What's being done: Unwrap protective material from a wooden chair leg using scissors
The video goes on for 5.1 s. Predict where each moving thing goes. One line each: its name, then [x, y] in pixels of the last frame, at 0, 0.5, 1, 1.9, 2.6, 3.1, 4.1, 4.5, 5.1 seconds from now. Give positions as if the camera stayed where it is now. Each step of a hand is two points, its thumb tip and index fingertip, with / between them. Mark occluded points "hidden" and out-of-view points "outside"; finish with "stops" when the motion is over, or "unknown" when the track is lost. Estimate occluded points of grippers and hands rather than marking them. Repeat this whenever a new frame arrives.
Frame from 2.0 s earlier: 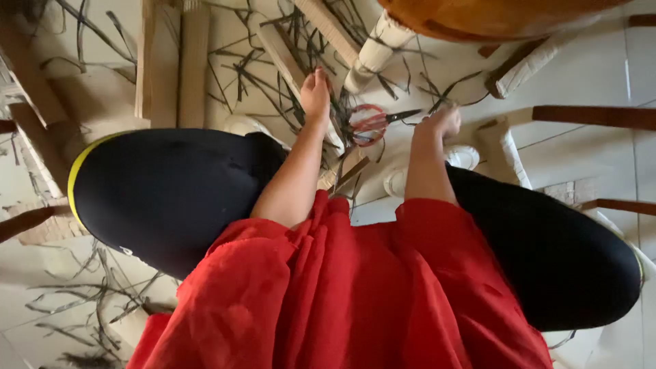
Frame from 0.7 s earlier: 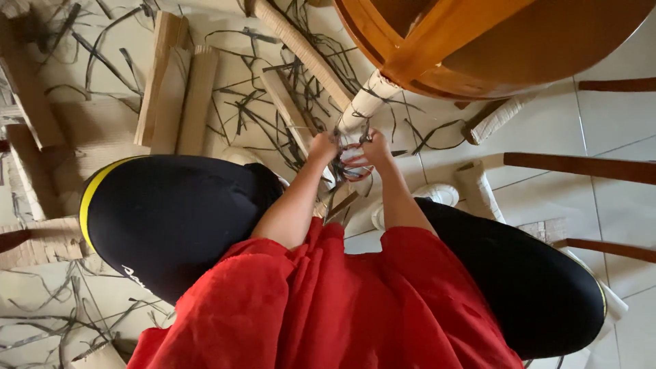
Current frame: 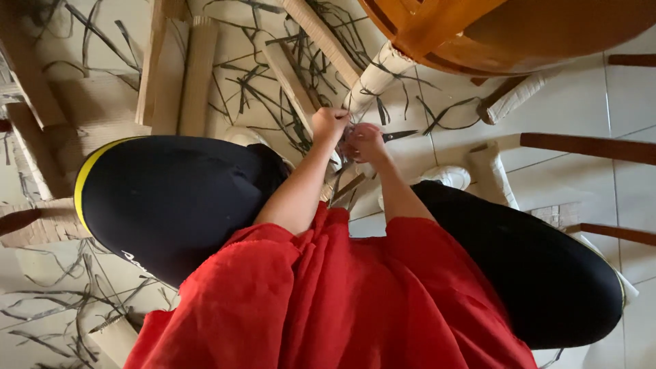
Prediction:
left hand: [348, 118]/[348, 113] [355, 117]/[353, 112] [354, 117]/[353, 117] [347, 121]/[347, 123] [330, 97]/[333, 101] [336, 99]/[338, 102] [350, 127]/[355, 111] [347, 126]/[349, 112] [344, 117]/[350, 117]
right hand: [348, 142]/[351, 132] [356, 127]/[354, 124] [357, 109]/[360, 112] [362, 129]/[357, 128] [355, 130]/[349, 135] [385, 120]/[378, 120] [347, 122]/[357, 126] [352, 138]/[358, 135] [385, 116]/[381, 119]

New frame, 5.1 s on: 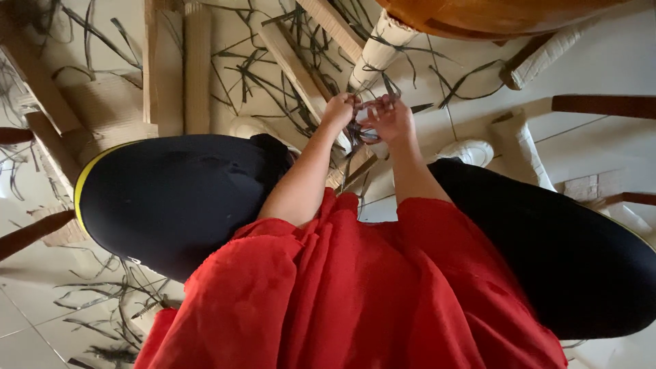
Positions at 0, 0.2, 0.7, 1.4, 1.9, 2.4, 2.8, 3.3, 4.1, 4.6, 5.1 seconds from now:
left hand: [351, 99]/[358, 98] [347, 98]/[354, 93] [347, 101]/[342, 94] [345, 84]/[345, 79] [355, 82]/[360, 93] [363, 93]/[362, 94] [363, 94]/[361, 89] [364, 89]/[355, 92] [367, 94]/[361, 96] [362, 95]/[359, 97] [361, 96]/[360, 94]
right hand: [395, 94]/[391, 98] [398, 98]/[390, 102] [409, 88]/[410, 89] [375, 95]/[377, 95] [371, 87]/[378, 91] [379, 94]/[374, 94] [371, 95]/[369, 98] [371, 89]/[371, 100] [366, 94]/[371, 96] [372, 95]/[376, 103] [377, 100]/[373, 106]

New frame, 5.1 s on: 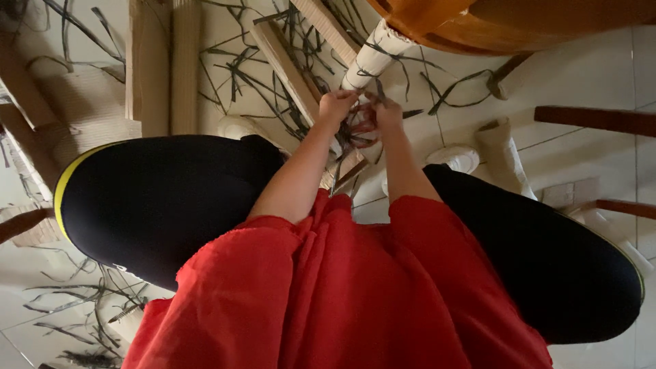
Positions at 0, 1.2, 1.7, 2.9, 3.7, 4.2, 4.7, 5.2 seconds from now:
dark tying strip: [367, 92] [366, 94] [366, 92] [368, 90] [363, 89] [364, 91] [353, 79] [353, 79]
left hand: [355, 96]/[353, 94] [355, 97]/[353, 96] [357, 99]/[360, 93] [358, 99]/[357, 96] [346, 92]/[348, 98] [345, 96]/[345, 94] [305, 102]/[289, 91] [289, 86]/[272, 79]
right hand: [371, 100]/[367, 105] [347, 101]/[359, 105] [350, 97]/[362, 102] [359, 100]/[362, 92] [386, 96]/[384, 93] [400, 83]/[399, 82] [360, 127]/[361, 125] [369, 117]/[366, 117]

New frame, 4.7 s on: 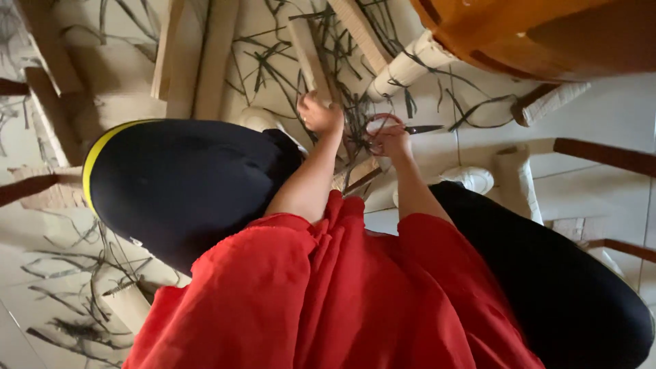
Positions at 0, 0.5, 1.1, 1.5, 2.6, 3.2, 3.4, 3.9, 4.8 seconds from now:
wooden chair with round seat: [538, 33] [538, 33] [538, 33] [538, 33] outside outside outside outside outside
cardboard leg wrap: [408, 67] [408, 67] [408, 67] [408, 67] [444, 100] [465, 92] [480, 91] [497, 100] [495, 106]
dark tying strip: [305, 94] [305, 82] [379, 92] [503, 16] [559, 68] [589, 52] [607, 57] [618, 64] [564, 76]
left hand: [329, 105]/[315, 93] [315, 88]/[299, 79] [393, 81]/[380, 84] [422, 121]/[416, 119] outside outside outside/[494, 1] [533, 14]/[508, 22] outside
right hand: [377, 137]/[378, 135] [387, 128]/[384, 127] [393, 93]/[386, 74] [504, 98]/[476, 116] [645, 74]/[586, 50] outside/[648, 31] outside outside outside

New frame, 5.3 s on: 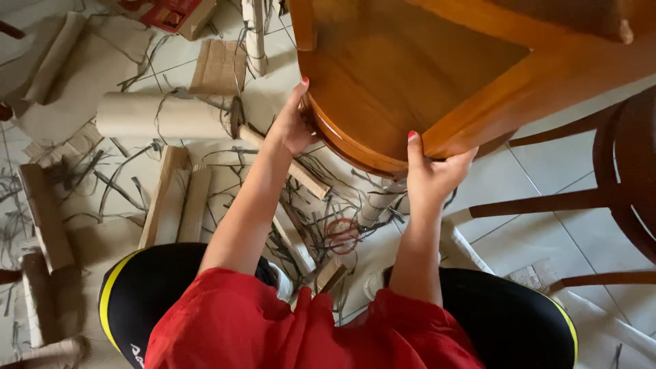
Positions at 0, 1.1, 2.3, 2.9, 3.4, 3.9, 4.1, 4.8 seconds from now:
wooden chair with round seat: [420, 77] [424, 81] [416, 75] [401, 65] [395, 72] [395, 81] [397, 82] [422, 102]
cardboard leg wrap: [381, 203] [397, 216] [411, 216] [410, 201] [409, 189] [410, 183] [419, 179] [422, 203]
dark tying strip: [400, 182] [418, 187] [420, 178] [420, 166] [433, 161] [440, 165] [442, 158] [409, 175]
left hand: [302, 73]/[322, 101] [314, 96]/[327, 115] [316, 105]/[323, 122] [314, 114]/[316, 130] [325, 124]/[322, 136] [340, 127]/[333, 134] [352, 128]/[341, 135] [391, 165]/[404, 166]
right hand: [409, 134]/[461, 123] [440, 144]/[478, 135] [446, 133]/[480, 123] [445, 117]/[479, 108] [449, 116]/[481, 106] [459, 112]/[490, 99] [461, 108]/[495, 88] [406, 185]/[415, 184]

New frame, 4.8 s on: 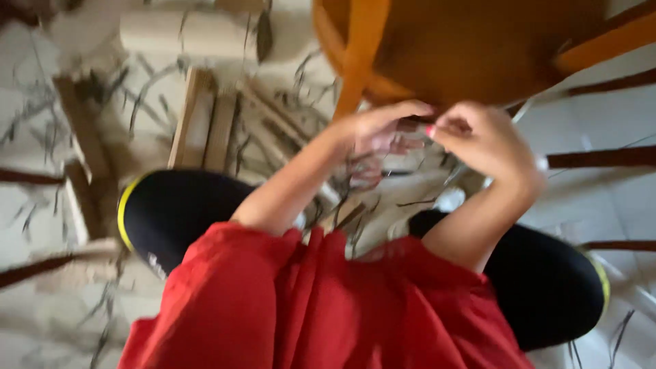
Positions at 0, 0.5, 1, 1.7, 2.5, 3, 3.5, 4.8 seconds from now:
wooden chair with round seat: [461, 46] [429, 110] stops
folded cardboard sleeve: [282, 152] [282, 152] [290, 192] [237, 184] [226, 138] [262, 152] [273, 144] [283, 148]
cardboard leg wrap: [443, 157] [441, 175] stops
dark tying strip: [436, 125] [375, 195] hidden hidden hidden hidden hidden hidden
left hand: [417, 112]/[430, 117] [312, 145]/[311, 128] [298, 175]/[292, 159] [301, 171]/[312, 159] [265, 146]/[268, 123] [327, 175]/[349, 122] [346, 145]/[345, 129] [346, 146]/[346, 125]
right hand: [431, 135]/[440, 135] [323, 196]/[327, 193] [320, 209]/[326, 201] [315, 167]/[315, 154] [312, 181]/[325, 159] [346, 186]/[353, 182] [337, 192]/[344, 182] [318, 192]/[323, 197]

